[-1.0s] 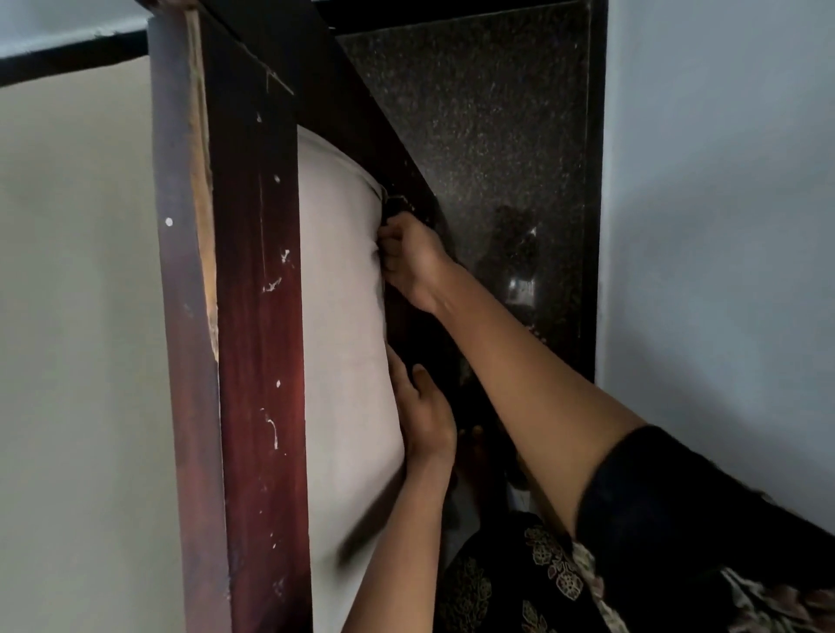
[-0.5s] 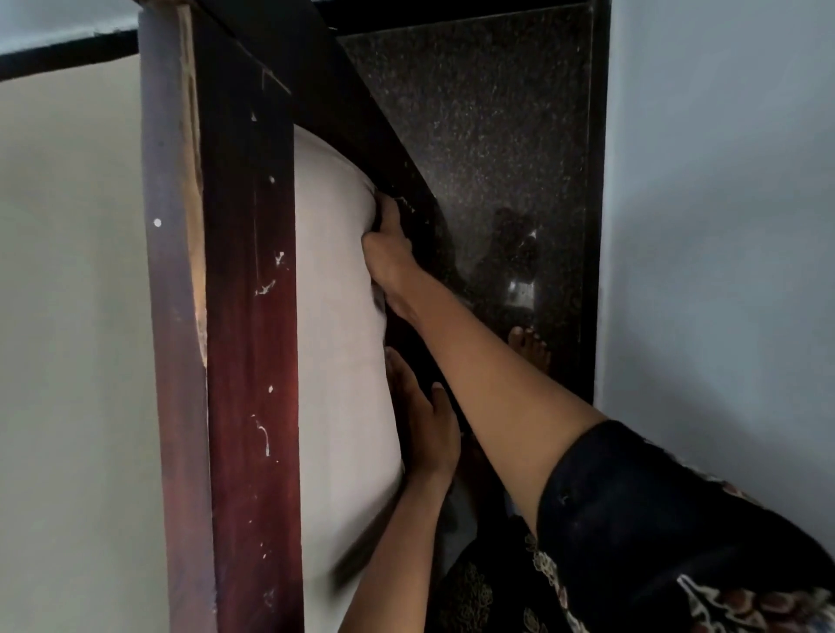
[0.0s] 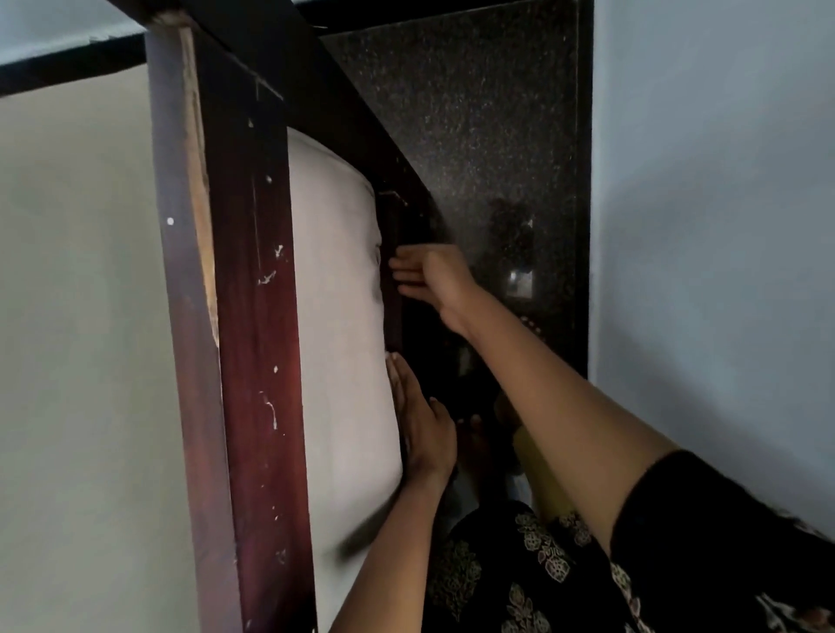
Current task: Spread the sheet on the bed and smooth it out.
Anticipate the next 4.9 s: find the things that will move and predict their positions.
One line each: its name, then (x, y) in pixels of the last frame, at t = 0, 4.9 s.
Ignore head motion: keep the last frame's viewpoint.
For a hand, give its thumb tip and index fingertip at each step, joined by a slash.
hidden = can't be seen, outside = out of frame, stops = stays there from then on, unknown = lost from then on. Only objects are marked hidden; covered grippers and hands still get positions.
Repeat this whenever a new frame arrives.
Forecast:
grey-beige bed sheet: (117, 346) outside
left hand: (422, 396)/(385, 354) outside
right hand: (411, 261)/(398, 256) (413, 632)/outside

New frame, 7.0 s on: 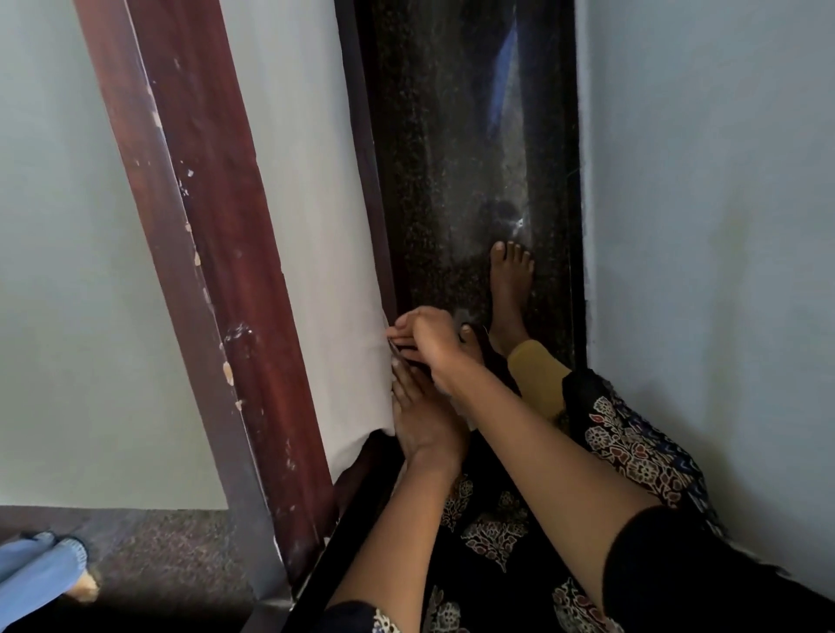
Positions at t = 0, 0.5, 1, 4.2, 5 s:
grey-beige bed sheet: (104, 274) (114, 297) (113, 299) (132, 326) (109, 307)
right hand: (409, 332)/(397, 331) (393, 385)/(387, 372) (422, 333)/(413, 334) (386, 414)/(380, 415) unknown

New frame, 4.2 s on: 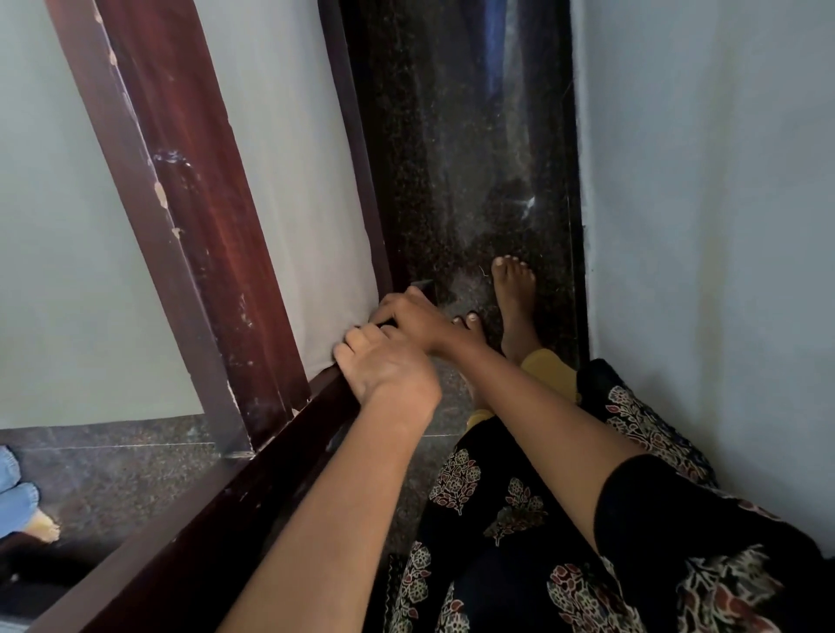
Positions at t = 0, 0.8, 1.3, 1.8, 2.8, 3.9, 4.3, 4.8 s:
grey-beige bed sheet: (98, 222) (72, 200) (55, 186) (146, 134) (146, 134) (147, 126) (137, 120) (97, 108)

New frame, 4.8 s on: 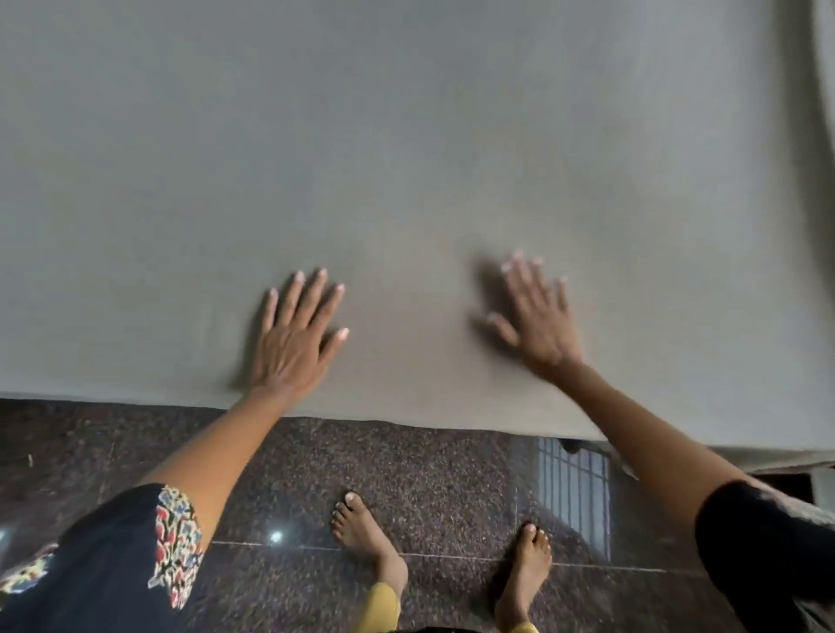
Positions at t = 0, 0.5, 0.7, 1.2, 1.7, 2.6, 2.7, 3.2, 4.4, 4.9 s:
grey-beige bed sheet: (411, 209) (349, 194) (330, 202) (292, 194) (251, 185) (172, 142) (168, 133) (162, 140) (145, 180) (139, 144)
left hand: (344, 323)/(331, 284) (229, 321)/(219, 281) (172, 301)/(152, 264) (76, 262)/(73, 248) outside outside outside outside outside unknown
right hand: (486, 310)/(504, 267) (317, 354)/(315, 305) (331, 207)/(372, 171) (214, 192)/(250, 162) (46, 250)/(64, 216) outside outside outside outside outside

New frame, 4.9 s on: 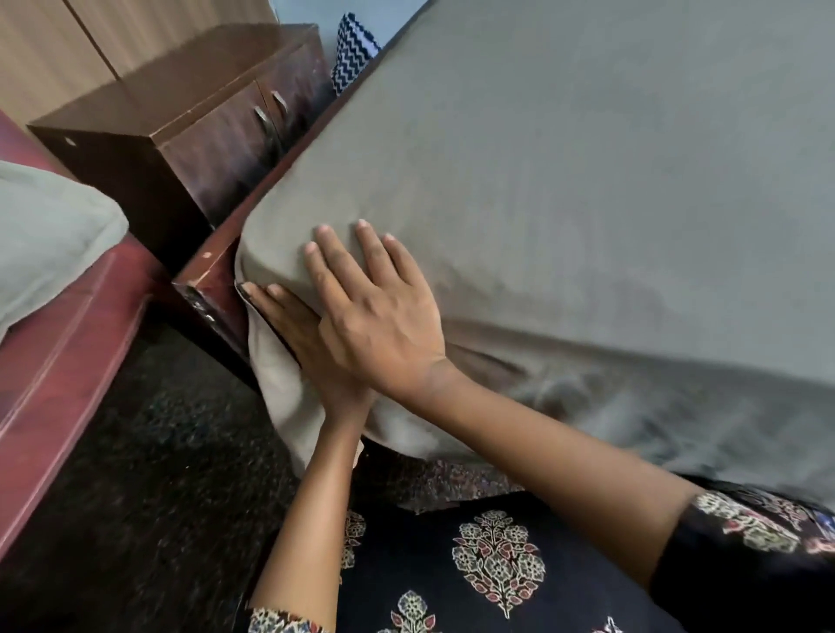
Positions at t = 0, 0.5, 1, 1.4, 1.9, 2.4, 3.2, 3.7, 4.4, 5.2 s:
grey-beige bed sheet: (600, 235) (590, 232) (528, 243) (483, 257) (473, 264) (470, 261) (486, 250) (489, 243) (492, 252) (491, 253)
right hand: (338, 294)/(335, 247) (343, 313)/(331, 259) (351, 349)/(325, 298) (353, 438)/(339, 421) (356, 421)/(351, 434) (346, 422)/(323, 389) (328, 422)/(318, 375) (326, 416)/(317, 364) (314, 412)/(319, 359) (335, 436)/(332, 372)

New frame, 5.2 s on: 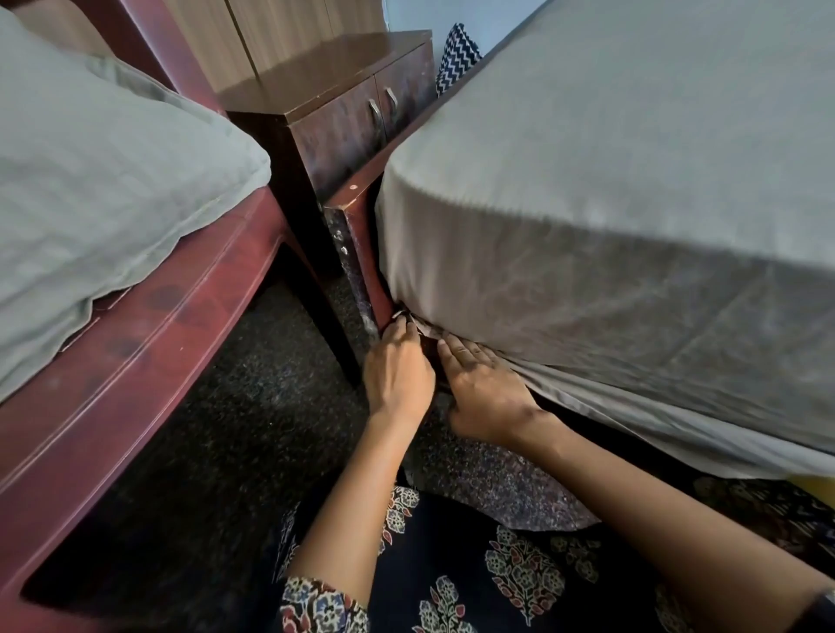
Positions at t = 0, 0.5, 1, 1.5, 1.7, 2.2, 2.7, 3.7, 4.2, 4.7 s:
grey-beige bed sheet: (633, 215) (633, 220) (748, 221) (748, 222) (790, 216) (768, 225) (809, 225) outside outside outside
left hand: (413, 341)/(406, 308) (418, 327)/(425, 328) (484, 385)/(495, 366) (502, 359)/(504, 356) (510, 384)/(515, 355) (563, 422)/(586, 386) (589, 421)/(594, 366) (746, 448)/(763, 419) (769, 485)/(766, 432) outside
right hand: (437, 394)/(438, 332) (441, 392)/(438, 327) (501, 410)/(504, 391) (513, 388)/(520, 361) (538, 416)/(535, 371) (626, 449)/(620, 428) (633, 449)/(636, 394) (774, 461)/(784, 447) outside outside

